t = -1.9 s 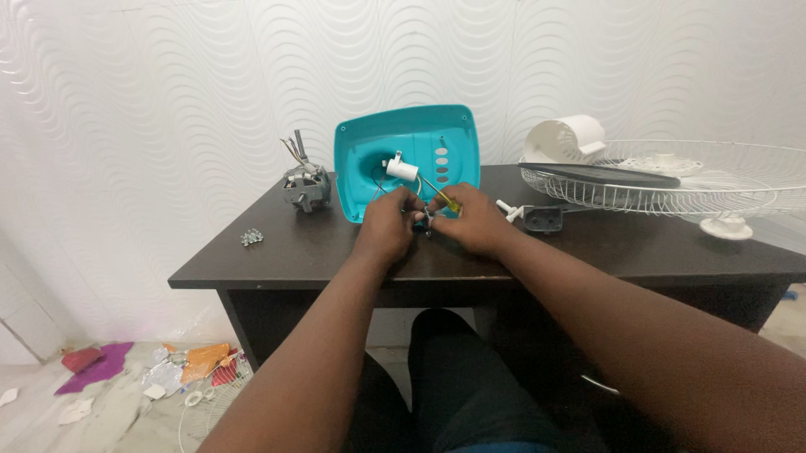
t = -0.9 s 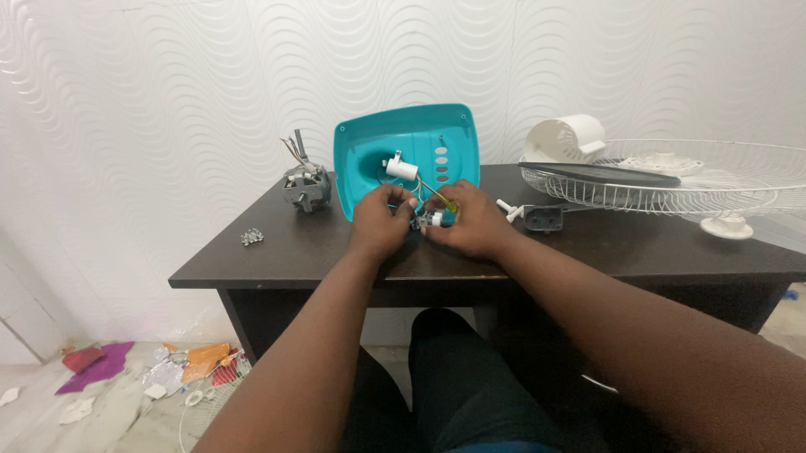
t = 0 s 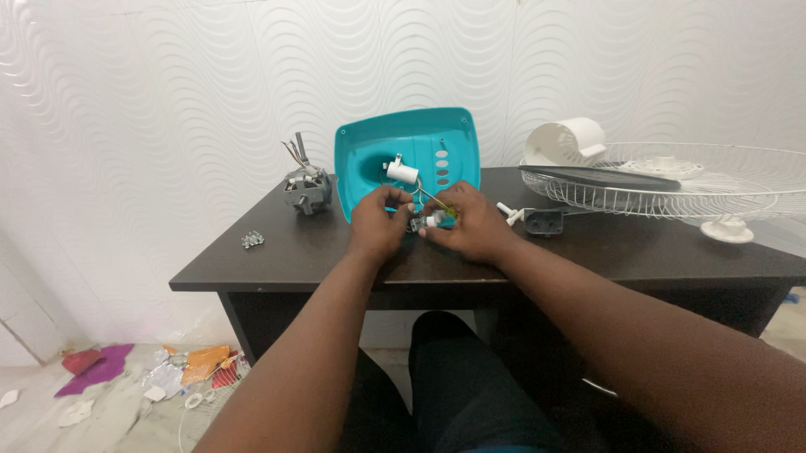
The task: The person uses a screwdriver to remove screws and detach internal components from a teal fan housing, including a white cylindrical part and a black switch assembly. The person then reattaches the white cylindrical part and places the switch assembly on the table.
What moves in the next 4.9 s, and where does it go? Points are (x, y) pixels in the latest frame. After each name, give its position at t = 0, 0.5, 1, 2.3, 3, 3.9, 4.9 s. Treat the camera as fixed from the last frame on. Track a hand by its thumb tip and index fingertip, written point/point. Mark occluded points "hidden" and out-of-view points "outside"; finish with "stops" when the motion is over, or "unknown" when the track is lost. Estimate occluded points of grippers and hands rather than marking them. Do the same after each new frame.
yellow-handled screwdriver: (445, 206) (445, 206) (459, 193) (452, 202) stops
black switch assembly with white buttons: (424, 223) (422, 222) (429, 207) (428, 218) stops
left hand: (411, 208)/(405, 201) (403, 204)/(401, 197) (406, 206)/(407, 188) (429, 222)/(417, 208) (416, 216)/(415, 206) stops
right hand: (424, 236)/(427, 213) (423, 236)/(428, 213) (440, 196)/(447, 192) (441, 214)/(443, 208) (433, 216)/(437, 196) (426, 220)/(439, 193) (426, 219)/(439, 194)

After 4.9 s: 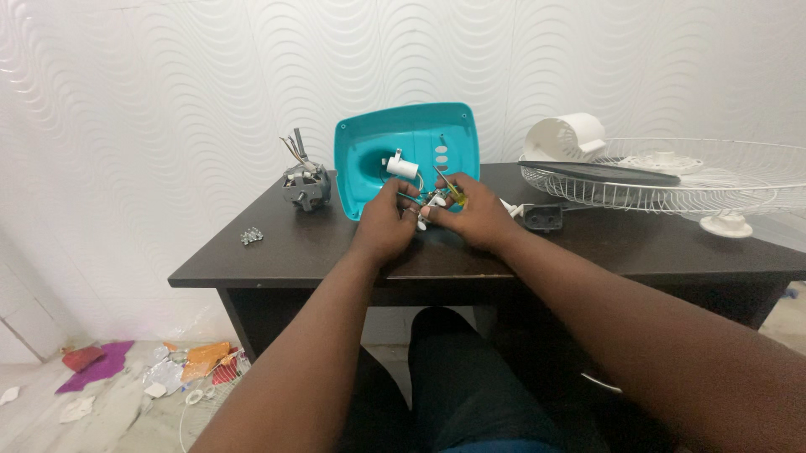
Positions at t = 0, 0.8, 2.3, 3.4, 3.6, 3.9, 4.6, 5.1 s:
black switch assembly with white buttons: (428, 209) (431, 216) (429, 229) stops
left hand: (414, 210)/(413, 193) (412, 204)/(422, 186) (420, 220)/(419, 203) (422, 220)/(429, 206) (422, 221)/(432, 209) (422, 221)/(431, 208) (420, 221)/(429, 206) (421, 220)/(425, 201)
right hand: (426, 213)/(439, 188) (439, 215)/(442, 191) (445, 218)/(442, 213) stops

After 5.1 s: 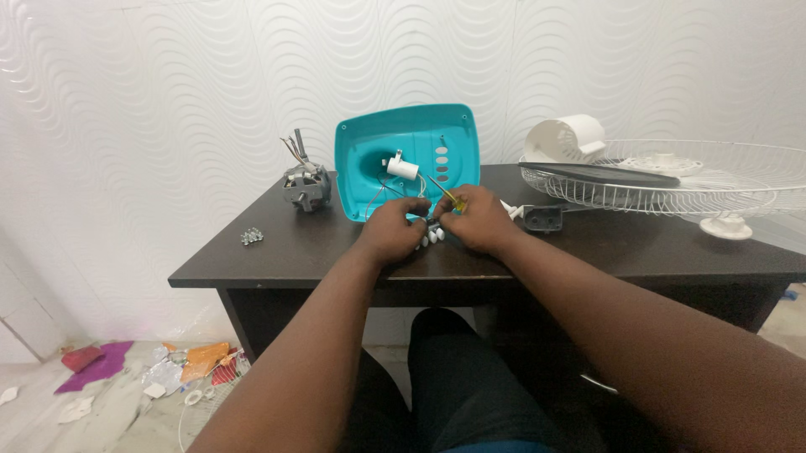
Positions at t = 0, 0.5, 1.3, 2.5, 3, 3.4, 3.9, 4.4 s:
black switch assembly with white buttons: (431, 229) (431, 229) (425, 233) (423, 227) (425, 210) stops
left hand: (422, 222)/(426, 203) (424, 223)/(424, 198) (399, 205)/(393, 206) (386, 200)/(388, 198) (428, 214)/(414, 197) (429, 223)/(415, 198) (427, 224)/(414, 202) (424, 222)/(409, 194)
right hand: (444, 219)/(440, 214) (446, 220)/(441, 213) (444, 216)/(443, 208) (433, 241)/(431, 220) (432, 227)/(434, 211) stops

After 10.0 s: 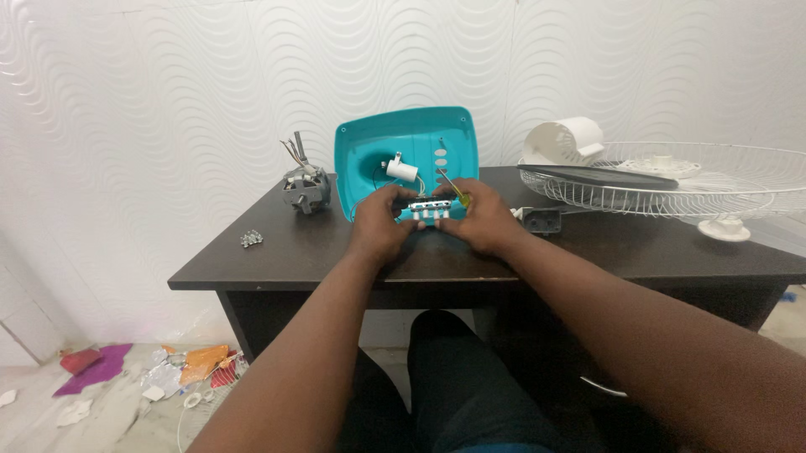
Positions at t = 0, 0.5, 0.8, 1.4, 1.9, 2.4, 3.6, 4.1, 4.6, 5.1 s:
yellow-handled screwdriver: (458, 193) (456, 193) (455, 193) (455, 192) (456, 193) (457, 193) (466, 194) (490, 196) (549, 205) (552, 204)
black switch assembly with white buttons: (431, 208) (432, 208) (432, 208) (431, 207) (432, 206) (433, 207) (433, 207) (453, 213) (509, 214) (511, 216)
left hand: (421, 226)/(414, 195) (423, 226)/(415, 192) (423, 227)/(414, 194) (422, 224)/(411, 198) (423, 223)/(410, 199) (430, 225)/(413, 196) (432, 226)/(414, 194) (448, 234)/(435, 201) (506, 232)/(489, 201) (506, 232)/(491, 204)
right hand: (437, 225)/(440, 193) (441, 224)/(442, 193) (442, 223)/(443, 192) (442, 223)/(445, 192) (442, 223)/(447, 192) (442, 224)/(448, 193) (447, 225)/(448, 194) (464, 233)/(469, 204) (521, 234)/(526, 199) (517, 236)/(528, 206)

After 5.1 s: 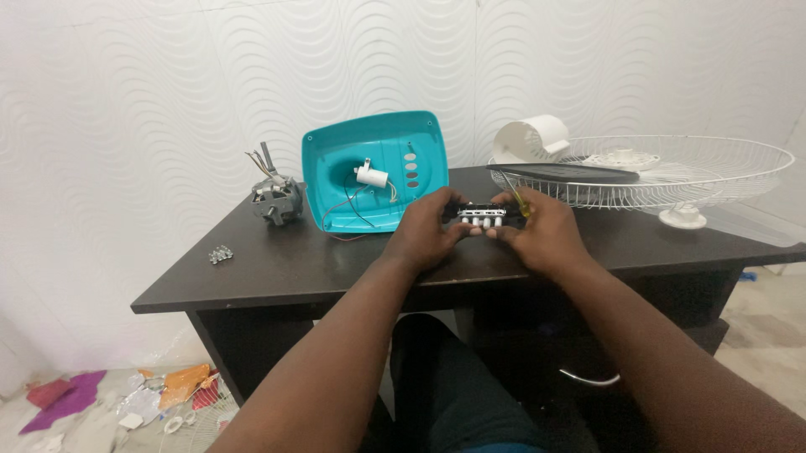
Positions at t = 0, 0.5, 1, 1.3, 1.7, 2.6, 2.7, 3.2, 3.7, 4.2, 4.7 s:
black switch assembly with white buttons: (481, 215) (481, 216) (484, 217) (484, 215) (482, 217) (486, 215) (490, 212) (487, 240) (489, 226) stops
left hand: (476, 231)/(460, 204) (476, 231)/(459, 206) (482, 231)/(464, 207) (482, 235)/(462, 206) (473, 234)/(459, 204) (477, 236)/(461, 197) (477, 237)/(460, 196) (471, 232)/(459, 214) (469, 222)/(455, 216) (433, 193)/(424, 192) (375, 197)/(362, 186)
right hand: (487, 234)/(497, 204) (489, 236)/(498, 202) (489, 234)/(499, 210) (492, 235)/(500, 205) (490, 238)/(497, 204) (484, 229)/(511, 215) (483, 219)/(511, 210) (481, 225)/(508, 230) (489, 216)/(513, 215) (521, 203)/(520, 188) (505, 206)/(503, 168)

